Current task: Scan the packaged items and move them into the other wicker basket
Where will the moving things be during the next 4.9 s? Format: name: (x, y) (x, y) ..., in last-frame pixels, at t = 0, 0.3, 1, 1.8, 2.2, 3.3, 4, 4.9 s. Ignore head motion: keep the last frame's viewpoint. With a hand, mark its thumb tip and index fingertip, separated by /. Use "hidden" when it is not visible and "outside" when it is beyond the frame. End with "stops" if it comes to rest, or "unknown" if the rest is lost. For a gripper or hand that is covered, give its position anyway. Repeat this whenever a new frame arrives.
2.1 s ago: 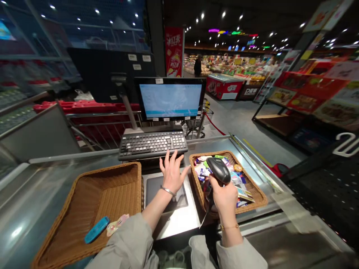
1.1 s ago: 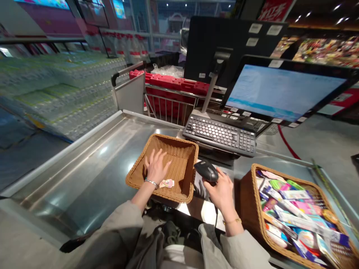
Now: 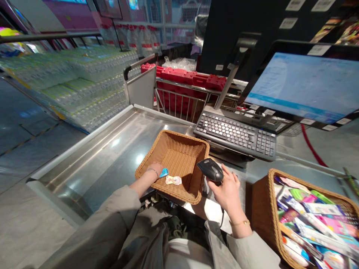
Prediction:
black handheld barcode scanner: (211, 171) (212, 170) (216, 169) (220, 170) (224, 171) (246, 177) (255, 182) (256, 184)
small blue packet: (163, 173) (163, 173) (164, 175) (170, 170) (179, 161) (215, 151) (227, 152) (227, 153)
left hand: (164, 172)/(163, 167) (163, 175)/(162, 170) (162, 178)/(162, 173) (168, 173)/(169, 168) (178, 162)/(173, 162) (212, 156)/(212, 150) (224, 156)/(224, 151) (223, 158)/(224, 152)
right hand: (210, 180)/(210, 174) (211, 179)/(211, 173) (215, 178)/(214, 172) (218, 179)/(218, 172) (222, 180)/(222, 174) (247, 190)/(246, 180) (255, 197)/(253, 188) (256, 199)/(253, 190)

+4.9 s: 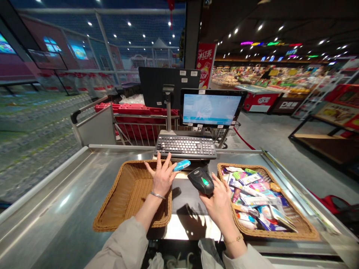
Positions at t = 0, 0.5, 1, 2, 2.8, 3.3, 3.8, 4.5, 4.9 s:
black handheld barcode scanner: (201, 181) (211, 182) (232, 183) (263, 183) (266, 183) (252, 181) (219, 183) (177, 185) (173, 185)
small blue packet: (182, 165) (191, 165) (208, 167) (228, 169) (230, 171) stops
left hand: (177, 170)/(177, 165) (185, 169)/(186, 164) (204, 171)/(203, 165) (225, 171)/(226, 166) (231, 173)/(229, 166) (214, 168)/(213, 160) (173, 173)/(173, 166) (144, 191)/(145, 185) (144, 210)/(143, 206)
right hand: (203, 192)/(201, 186) (212, 193)/(212, 185) (229, 190)/(232, 184) (258, 188)/(260, 188) (262, 187)/(263, 188) (248, 186)/(250, 186) unknown

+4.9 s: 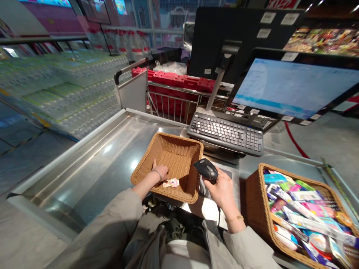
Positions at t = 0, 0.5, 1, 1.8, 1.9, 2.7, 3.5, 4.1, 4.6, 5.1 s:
black handheld barcode scanner: (206, 170) (207, 170) (212, 172) hidden hidden (218, 168) (220, 169) (221, 169) (223, 169) (232, 172)
small pink and white packet: (171, 182) (172, 183) (177, 175) (173, 174) (173, 174) (174, 173) (178, 174) (180, 171) (188, 158) (208, 156)
left hand: (169, 179)/(168, 175) (167, 184)/(167, 178) (175, 168)/(175, 170) (169, 176)/(172, 166) (171, 176)/(174, 167) (178, 168)/(177, 164) (174, 177)/(177, 171) (178, 173)/(177, 167) (182, 159)/(186, 152) (202, 157)/(205, 149)

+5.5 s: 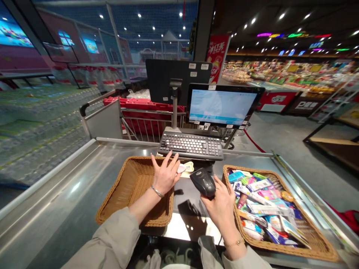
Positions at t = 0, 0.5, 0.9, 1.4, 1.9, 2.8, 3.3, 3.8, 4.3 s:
black handheld barcode scanner: (203, 182) (210, 183) (212, 183) (211, 184) (211, 185) (242, 194) (278, 209) (324, 234) (329, 237)
small pink and white packet: (186, 167) (195, 167) (198, 166) (197, 166) (198, 167) (223, 172) (245, 182) (266, 191) (273, 199)
left hand: (181, 171)/(183, 163) (190, 170)/(192, 161) (192, 170)/(194, 161) (192, 170)/(194, 160) (193, 171)/(194, 161) (218, 176)/(219, 166) (244, 188)/(244, 177) (270, 197)/(269, 186) (278, 198)/(278, 183)
right hand: (206, 194)/(205, 187) (211, 195)/(212, 189) (214, 194)/(214, 189) (212, 195)/(213, 190) (212, 196)/(212, 194) (241, 204)/(244, 198) (272, 216)/(273, 217) (316, 236)/(315, 243) (320, 239)/(316, 244)

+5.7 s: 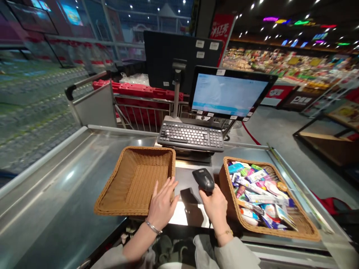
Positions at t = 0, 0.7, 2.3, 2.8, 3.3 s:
black handheld barcode scanner: (204, 180) hidden (195, 182) stops
brown wicker basket: (139, 182) (139, 182) outside outside (344, 203)
brown wicker basket: (264, 197) (264, 197) hidden (259, 197) (255, 195)
left hand: (176, 195)/(179, 182) (174, 227)/(173, 235) unknown

